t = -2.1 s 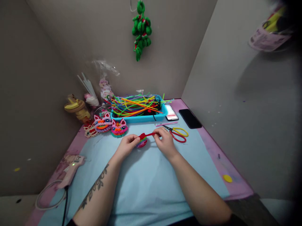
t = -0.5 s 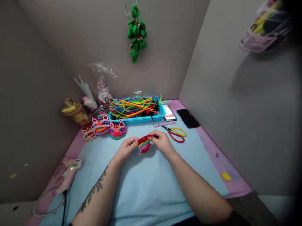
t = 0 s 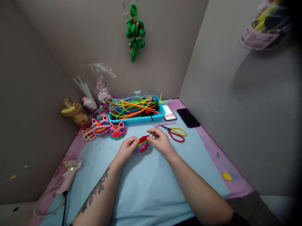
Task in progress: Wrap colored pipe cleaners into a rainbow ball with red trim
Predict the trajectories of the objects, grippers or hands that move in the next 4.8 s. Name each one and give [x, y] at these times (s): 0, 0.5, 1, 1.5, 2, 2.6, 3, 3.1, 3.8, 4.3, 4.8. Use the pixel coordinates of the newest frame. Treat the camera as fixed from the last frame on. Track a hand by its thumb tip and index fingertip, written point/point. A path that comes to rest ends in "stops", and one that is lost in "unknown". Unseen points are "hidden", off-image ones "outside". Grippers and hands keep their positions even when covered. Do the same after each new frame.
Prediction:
left hand: [141, 140]/[140, 145] [141, 140]/[140, 146] [140, 140]/[139, 144] [140, 140]/[140, 143] [141, 145]/[142, 144] [138, 145]/[140, 146] [140, 146]/[140, 148] [140, 146]/[139, 148] [140, 147]/[139, 149] [140, 146]/[138, 150] [139, 142]/[138, 146]
right hand: [148, 137]/[147, 133] [149, 137]/[149, 137] [147, 139]/[146, 133] [157, 132]/[153, 138] [146, 140]/[144, 138] [145, 148]/[144, 149] [143, 146]/[143, 148] [144, 146]/[144, 147] [142, 148]/[143, 150] [143, 146]/[141, 145] [146, 140]/[147, 144]

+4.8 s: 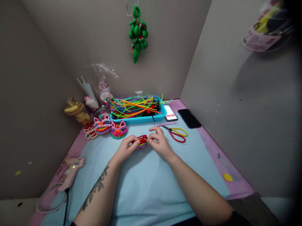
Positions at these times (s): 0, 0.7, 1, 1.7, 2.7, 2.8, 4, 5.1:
right hand: [147, 139]/[148, 143] [144, 145]/[145, 147] [144, 147]/[144, 148] [145, 144]/[146, 146] [145, 143]/[145, 146] [144, 142]/[144, 144] [146, 141]/[143, 136] [148, 140]/[147, 141]

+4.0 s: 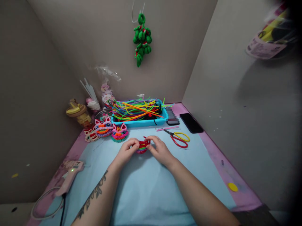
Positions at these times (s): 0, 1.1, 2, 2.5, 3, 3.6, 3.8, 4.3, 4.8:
rainbow pipe cleaner ball with red trim: [143, 147] [143, 150] [145, 148] [145, 148] [146, 149] [144, 150] [143, 150] [143, 152] [141, 154]
left hand: [141, 144]/[138, 149] [143, 149]/[141, 152] [144, 149]/[143, 144] [143, 150]/[142, 146] [143, 148]/[142, 144] [146, 153]/[144, 147] [146, 154]/[144, 155] [145, 155]/[141, 156] [144, 155]/[140, 156]
right hand: [148, 145]/[145, 140] [150, 144]/[149, 145] [148, 144]/[147, 142] [148, 146]/[147, 146] [149, 145]/[149, 144] [146, 148]/[144, 145] [146, 149]/[142, 147] [145, 151]/[142, 150] [146, 153]/[144, 151]

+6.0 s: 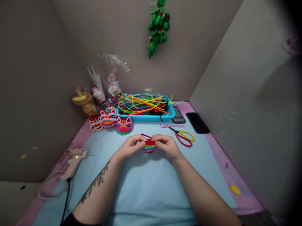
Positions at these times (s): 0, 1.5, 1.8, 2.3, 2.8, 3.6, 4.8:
left hand: [146, 143]/[146, 145] [149, 142]/[147, 146] [149, 141]/[148, 144] [150, 142]/[150, 143] [149, 142]/[150, 141] [149, 144]/[150, 141] [149, 144]/[145, 139]
right hand: [155, 142]/[152, 140] [154, 139]/[151, 136] [156, 137]/[155, 138] stops

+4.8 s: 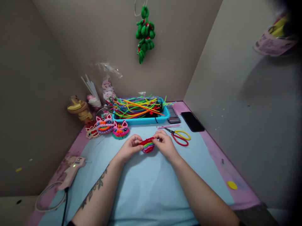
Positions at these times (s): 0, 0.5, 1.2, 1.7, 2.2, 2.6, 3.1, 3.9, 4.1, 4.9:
left hand: [145, 147]/[141, 142] [144, 146]/[143, 143] [145, 146]/[143, 143] [146, 145]/[143, 141] [147, 145]/[144, 141] [143, 146]/[144, 143] [144, 148]/[145, 146] [144, 143]/[142, 143] [144, 143]/[143, 143] [145, 145]/[145, 145]
right hand: [153, 139]/[153, 140] [152, 141]/[152, 140] [152, 140]/[149, 139] [150, 141]/[146, 139] [158, 136]/[158, 137] [152, 138]/[150, 140] [147, 147]/[149, 149] [145, 149]/[144, 142] [146, 145]/[146, 140] [148, 144]/[148, 136]

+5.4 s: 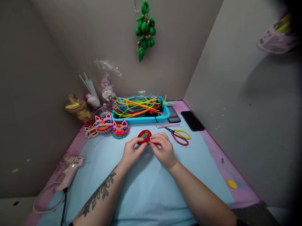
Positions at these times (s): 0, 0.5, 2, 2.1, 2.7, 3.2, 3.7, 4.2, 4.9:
rainbow pipe cleaner ball with red trim: [144, 137] [144, 137] [148, 146] [147, 145] [144, 145] [144, 142] [143, 139] [145, 142] [147, 145]
left hand: [146, 144]/[146, 143] [145, 142]/[145, 142] [146, 144]/[144, 147] [146, 144]/[144, 147] [146, 146]/[146, 149] [146, 143]/[145, 146] [143, 140]/[143, 143] [145, 141]/[143, 144] [144, 146]/[144, 146]

